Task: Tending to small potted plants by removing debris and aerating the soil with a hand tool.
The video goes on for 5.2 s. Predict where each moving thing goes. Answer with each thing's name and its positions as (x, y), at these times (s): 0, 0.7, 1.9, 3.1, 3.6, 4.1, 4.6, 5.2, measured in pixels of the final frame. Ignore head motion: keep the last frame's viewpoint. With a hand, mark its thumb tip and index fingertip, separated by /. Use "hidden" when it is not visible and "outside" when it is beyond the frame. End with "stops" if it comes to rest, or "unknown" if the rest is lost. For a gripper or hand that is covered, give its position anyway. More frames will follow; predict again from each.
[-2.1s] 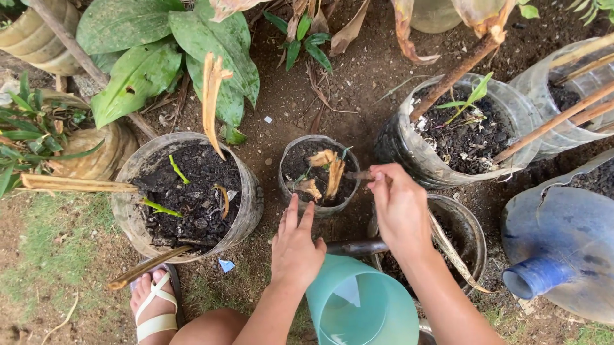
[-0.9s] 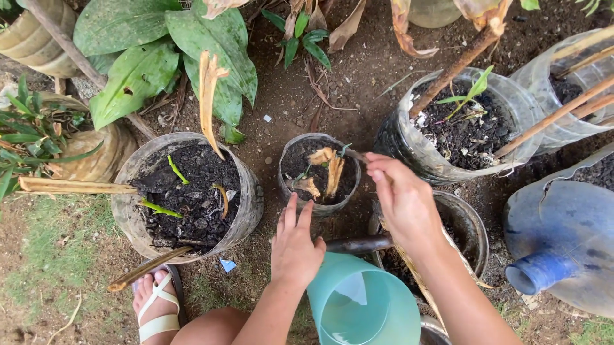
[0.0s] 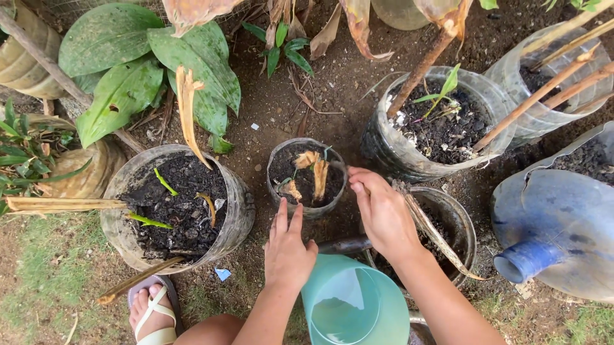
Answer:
small rusty knife: (344, 168) (339, 180) (318, 203) (319, 125) (262, 157) (260, 154) (264, 148) (266, 155)
left hand: (310, 247)/(297, 206) (315, 245)/(299, 208) (308, 249)/(296, 206) (306, 240)/(294, 223) (296, 233)/(280, 207) (301, 237)/(273, 195) stops
right hand: (356, 187)/(354, 181) (355, 185)/(345, 184) (338, 218)/(331, 208) (361, 99)/(358, 92) (267, 148)/(265, 145) (278, 150)/(269, 148) (279, 142)/(269, 141) (282, 148)/(273, 147)

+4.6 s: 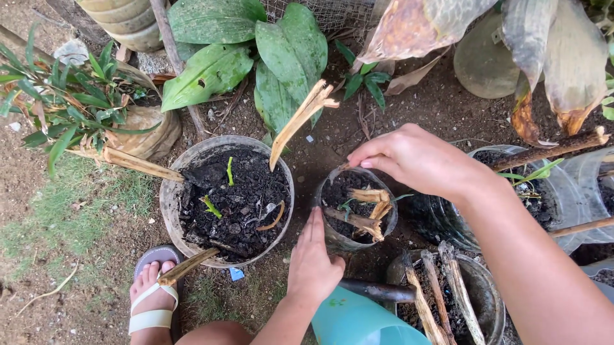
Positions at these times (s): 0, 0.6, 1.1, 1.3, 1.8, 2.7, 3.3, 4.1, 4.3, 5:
small rusty knife: (343, 168) (343, 174) (339, 172) (344, 171) (342, 169) (343, 174) (344, 174) (362, 165) (367, 164) (356, 163)
right hand: (363, 167)/(350, 162) (364, 173)/(351, 168) (361, 177)/(347, 171) (363, 173)/(352, 169) (361, 170)/(348, 164) (362, 169)/(351, 165) (365, 167)/(353, 164) (373, 160)/(362, 158) (375, 157)/(366, 157) (367, 153)/(355, 152)

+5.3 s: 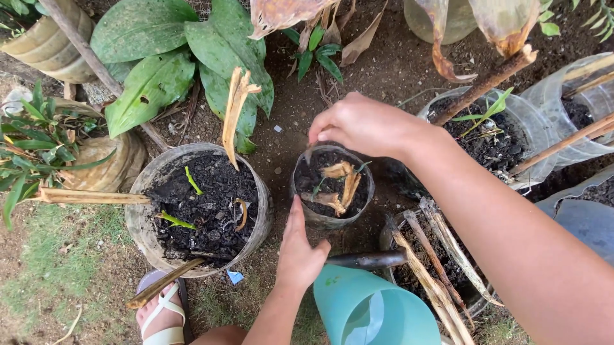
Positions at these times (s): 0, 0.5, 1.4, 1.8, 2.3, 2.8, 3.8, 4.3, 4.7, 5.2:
small rusty knife: (310, 151) (314, 153) (304, 155) (306, 158) (311, 149) (317, 136) (367, 212) (348, 212) (341, 216) (348, 216)
right hand: (321, 135)/(312, 141) (319, 140)/(310, 144) (318, 142)/(306, 145) (318, 144)/(306, 147) (322, 136)/(312, 139) (333, 119)/(323, 119) (402, 247)/(391, 232) (371, 216)/(360, 213) (363, 224)/(349, 220) (372, 229)/(359, 221)

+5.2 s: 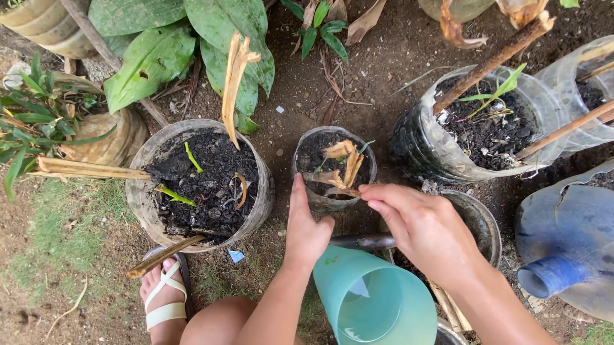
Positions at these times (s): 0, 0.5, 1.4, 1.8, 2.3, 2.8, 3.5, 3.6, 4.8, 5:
small rusty knife: (352, 193) (345, 198) (351, 196) (348, 197) (348, 190) (349, 194) (351, 195) (352, 195) (465, 198) (486, 198)

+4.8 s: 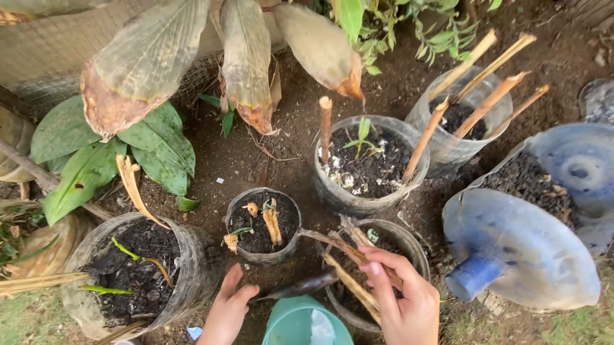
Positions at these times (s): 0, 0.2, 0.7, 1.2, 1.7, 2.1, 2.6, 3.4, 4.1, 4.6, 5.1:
small rusty knife: (344, 240) (359, 237) (396, 193) (380, 181) (392, 189) (363, 180) (363, 184) (358, 180) (371, 175) stops

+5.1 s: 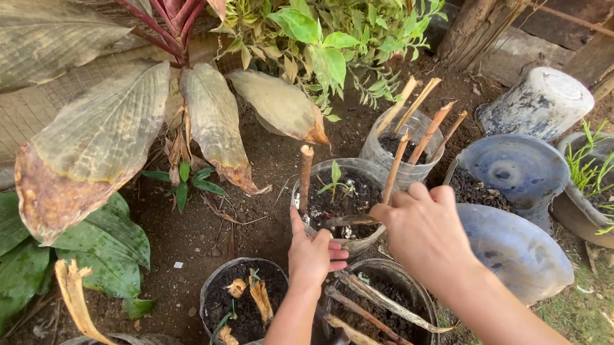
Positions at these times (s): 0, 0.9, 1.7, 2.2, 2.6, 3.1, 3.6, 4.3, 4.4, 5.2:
small rusty knife: (365, 219) (382, 222) (373, 216) (391, 216) (397, 209) (376, 217) (392, 211) (383, 203) (390, 190) (394, 198)
right hand: (390, 222)/(380, 213) (402, 216)/(393, 211) (396, 213)/(393, 219) (413, 207)/(404, 199) (415, 205)/(409, 196) (400, 213)/(400, 205) (421, 208)/(417, 197) (418, 200)/(412, 206) (424, 192)/(418, 197) (424, 200)/(422, 208)

